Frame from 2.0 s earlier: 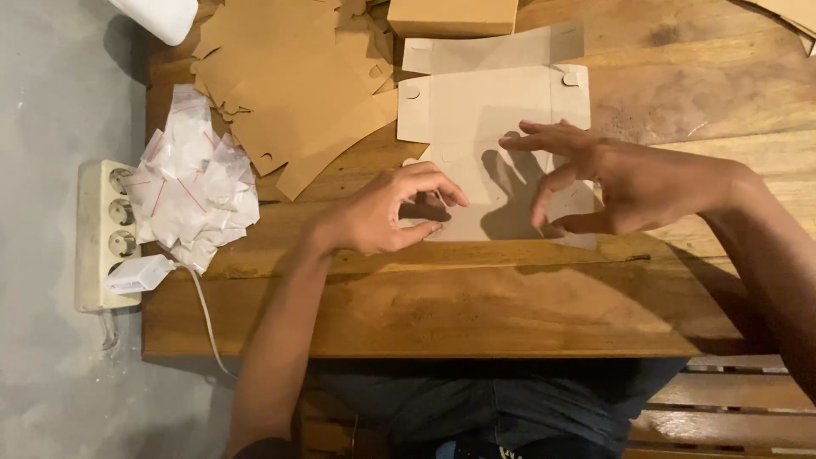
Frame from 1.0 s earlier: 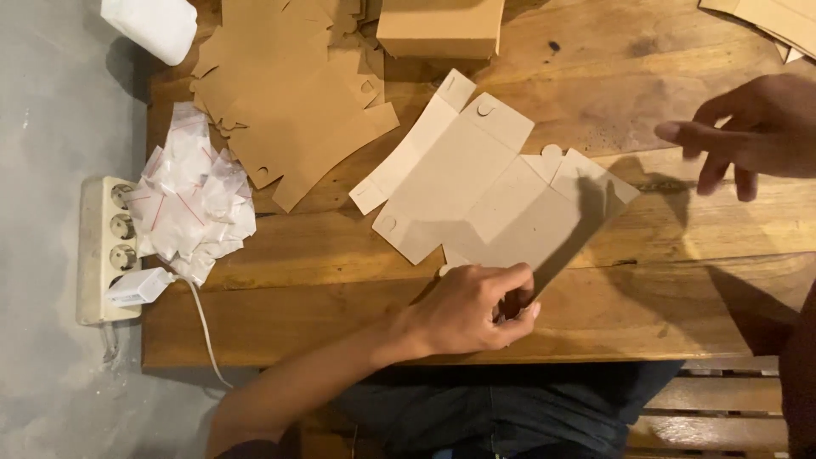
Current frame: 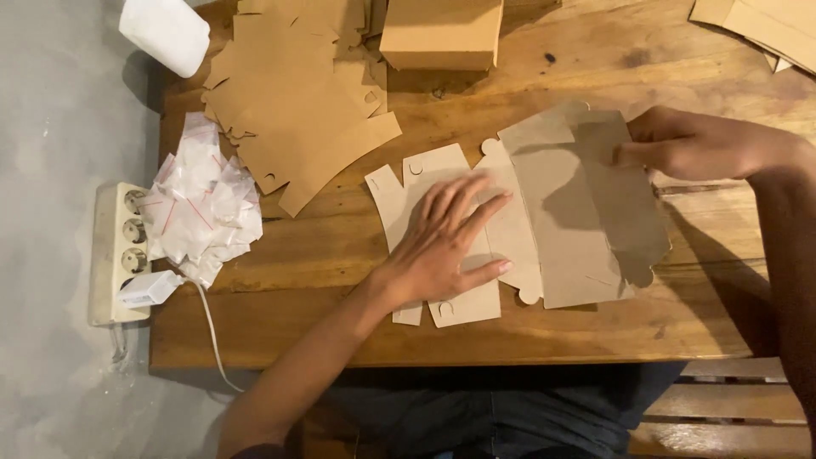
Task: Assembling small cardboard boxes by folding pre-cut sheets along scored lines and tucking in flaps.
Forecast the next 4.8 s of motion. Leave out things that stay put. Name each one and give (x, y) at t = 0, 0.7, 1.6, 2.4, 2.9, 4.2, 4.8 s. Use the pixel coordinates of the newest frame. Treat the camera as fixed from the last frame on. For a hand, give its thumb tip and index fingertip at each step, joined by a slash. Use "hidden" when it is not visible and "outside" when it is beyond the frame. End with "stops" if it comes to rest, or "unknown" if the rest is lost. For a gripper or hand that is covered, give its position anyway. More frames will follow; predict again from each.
pre-cut cardboard box blank: (516, 223) (467, 225) (476, 231) stops
left hand: (507, 265)/(508, 196) (484, 264)/(493, 203) (494, 262)/(488, 171) (500, 261)/(497, 175) stops
right hand: (611, 153)/(657, 180) (519, 224)/(503, 218) (557, 173)/(559, 100) (513, 284)/(492, 137) (518, 184)/(554, 79) (503, 186)/(556, 69) (508, 255)/(517, 116)

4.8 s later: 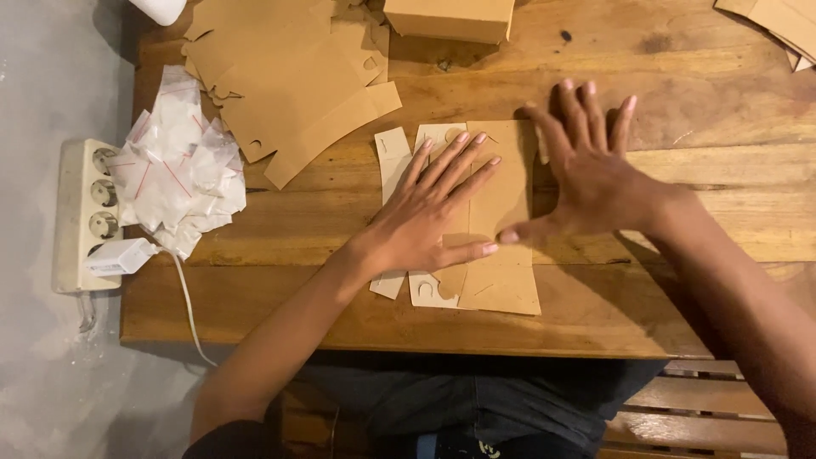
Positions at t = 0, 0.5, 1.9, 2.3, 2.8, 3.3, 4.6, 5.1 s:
pre-cut cardboard box blank: (476, 217) (475, 218) (477, 216) (477, 216) (476, 218) (470, 217) (446, 206) (491, 209)
left hand: (496, 250)/(499, 157) (494, 261)/(497, 158) (495, 259)/(499, 159) (494, 258)/(496, 160) (493, 259)/(497, 158) (454, 185)/(422, 151) (423, 163)/(408, 175) (471, 232)/(498, 203)
right hand: (505, 244)/(526, 97) (512, 251)/(513, 104) (513, 230)/(501, 103) (527, 169)/(550, 76) (509, 280)/(497, 128) (507, 283)/(489, 141) (552, 138)/(542, 132) (585, 129)/(571, 110)

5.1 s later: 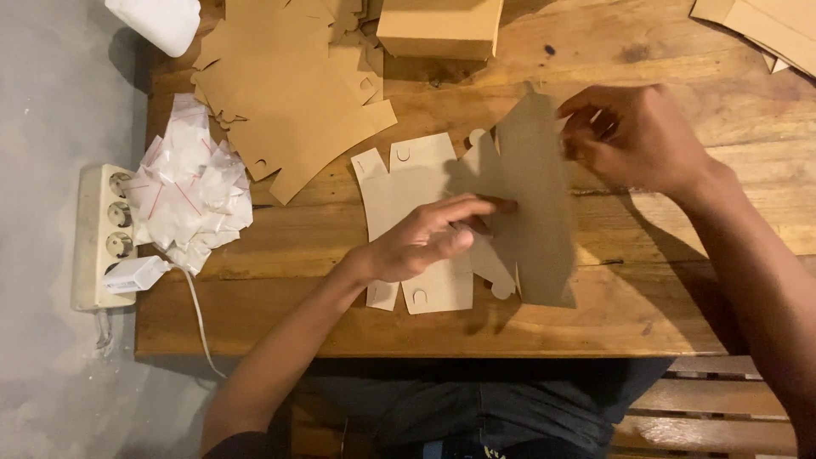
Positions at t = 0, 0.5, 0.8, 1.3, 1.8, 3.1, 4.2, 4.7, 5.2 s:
pre-cut cardboard box blank: (487, 217) (496, 216) (492, 214) (487, 214) (506, 216) (535, 216) (537, 217) (540, 215) (550, 208)
left hand: (467, 239)/(493, 211) (399, 187)/(375, 143) (384, 190)/(351, 173) (370, 159)/(351, 123) (420, 186)/(421, 150) (480, 235)/(491, 199) (492, 265)/(497, 181) (491, 263)/(495, 176) (486, 287)/(471, 154)
right hand: (574, 138)/(560, 120) (622, 99)/(583, 90) (492, 215)/(465, 178) (485, 204)/(479, 158) (492, 193)/(479, 168) (593, 92)/(590, 95) (584, 107)/(581, 103) (563, 156)/(581, 180) (532, 216)/(521, 238)

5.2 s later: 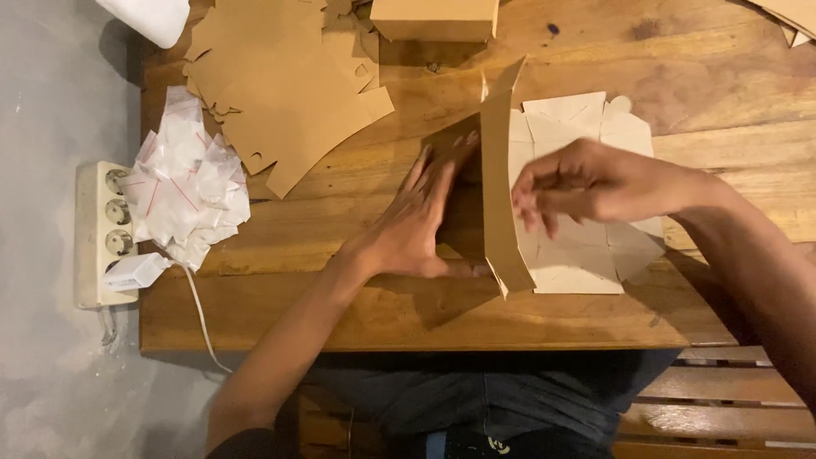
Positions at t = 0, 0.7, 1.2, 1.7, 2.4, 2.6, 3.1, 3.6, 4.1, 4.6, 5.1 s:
left hand: (485, 281)/(467, 144) (496, 232)/(513, 188) (482, 143)/(472, 113) (489, 155)/(480, 101) (493, 242)/(494, 111) (496, 259)/(492, 111) (499, 228)/(483, 94) (489, 149)/(474, 85) (494, 189)/(476, 91) (495, 251)/(489, 112) (495, 241)/(477, 97)
right hand: (531, 206)/(521, 229) (584, 109)/(569, 86) (511, 156)/(494, 103) (513, 156)/(494, 105) stops

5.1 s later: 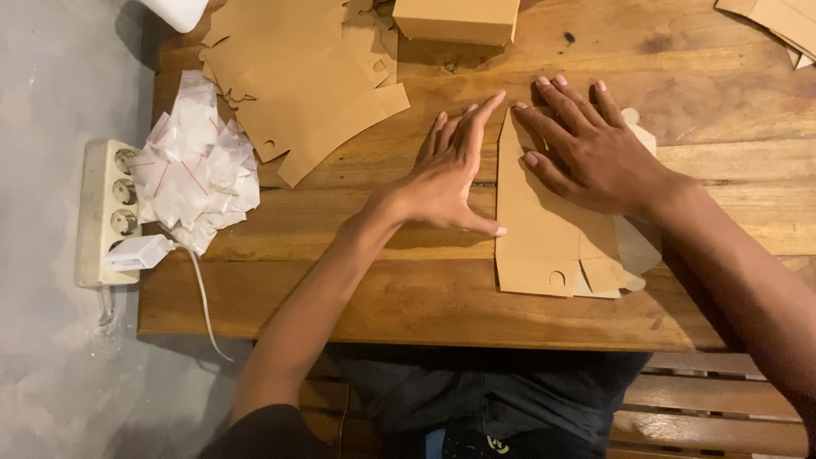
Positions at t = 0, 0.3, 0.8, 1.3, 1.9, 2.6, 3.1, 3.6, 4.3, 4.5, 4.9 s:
left hand: (503, 240)/(496, 96) (503, 232)/(496, 92) (496, 195)/(492, 83) (501, 148)/(486, 77) (505, 190)/(501, 96) (511, 241)/(522, 105) (507, 157)/(524, 101) (512, 176)/(527, 107) (523, 252)/(549, 135) (510, 208)/(527, 110) (507, 182)/(548, 116)
right hand: (530, 161)/(517, 104) (530, 161)/(516, 105) (529, 162)/(515, 103) (530, 161)/(514, 106) (529, 161)/(516, 105) (534, 160)/(523, 105) (535, 157)/(521, 100) (541, 143)/(529, 99) (545, 145)/(528, 98) (544, 145)/(534, 96) (633, 55)/(627, 49)

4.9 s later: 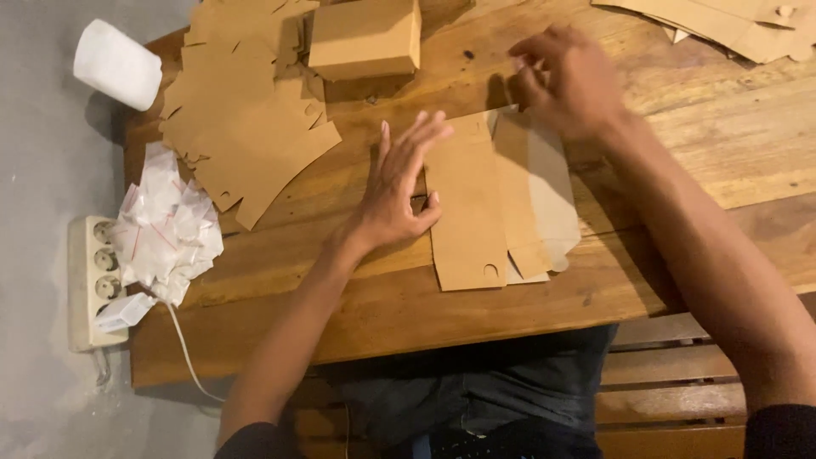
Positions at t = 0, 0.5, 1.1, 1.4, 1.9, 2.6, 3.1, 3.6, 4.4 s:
pre-cut cardboard box blank: (491, 201) (495, 196) (500, 198) (453, 202) (433, 195) (395, 181) (392, 180) (388, 180) (386, 179)
left hand: (432, 193)/(447, 130) (483, 250)/(551, 221) (528, 234)/(512, 217) (429, 231)/(407, 185) (496, 275)/(501, 181) (423, 164)/(429, 181) (436, 174)/(449, 176) (438, 177)/(454, 187) (453, 187)/(452, 184)
right hand: (517, 63)/(514, 58) (549, 154)/(554, 28) (546, 155)/(556, 28) (545, 147)/(557, 29) (542, 127)/(528, 52) (534, 171)/(489, 138) (492, 180)/(485, 178) (477, 188)/(475, 180) (484, 191)/(466, 168)

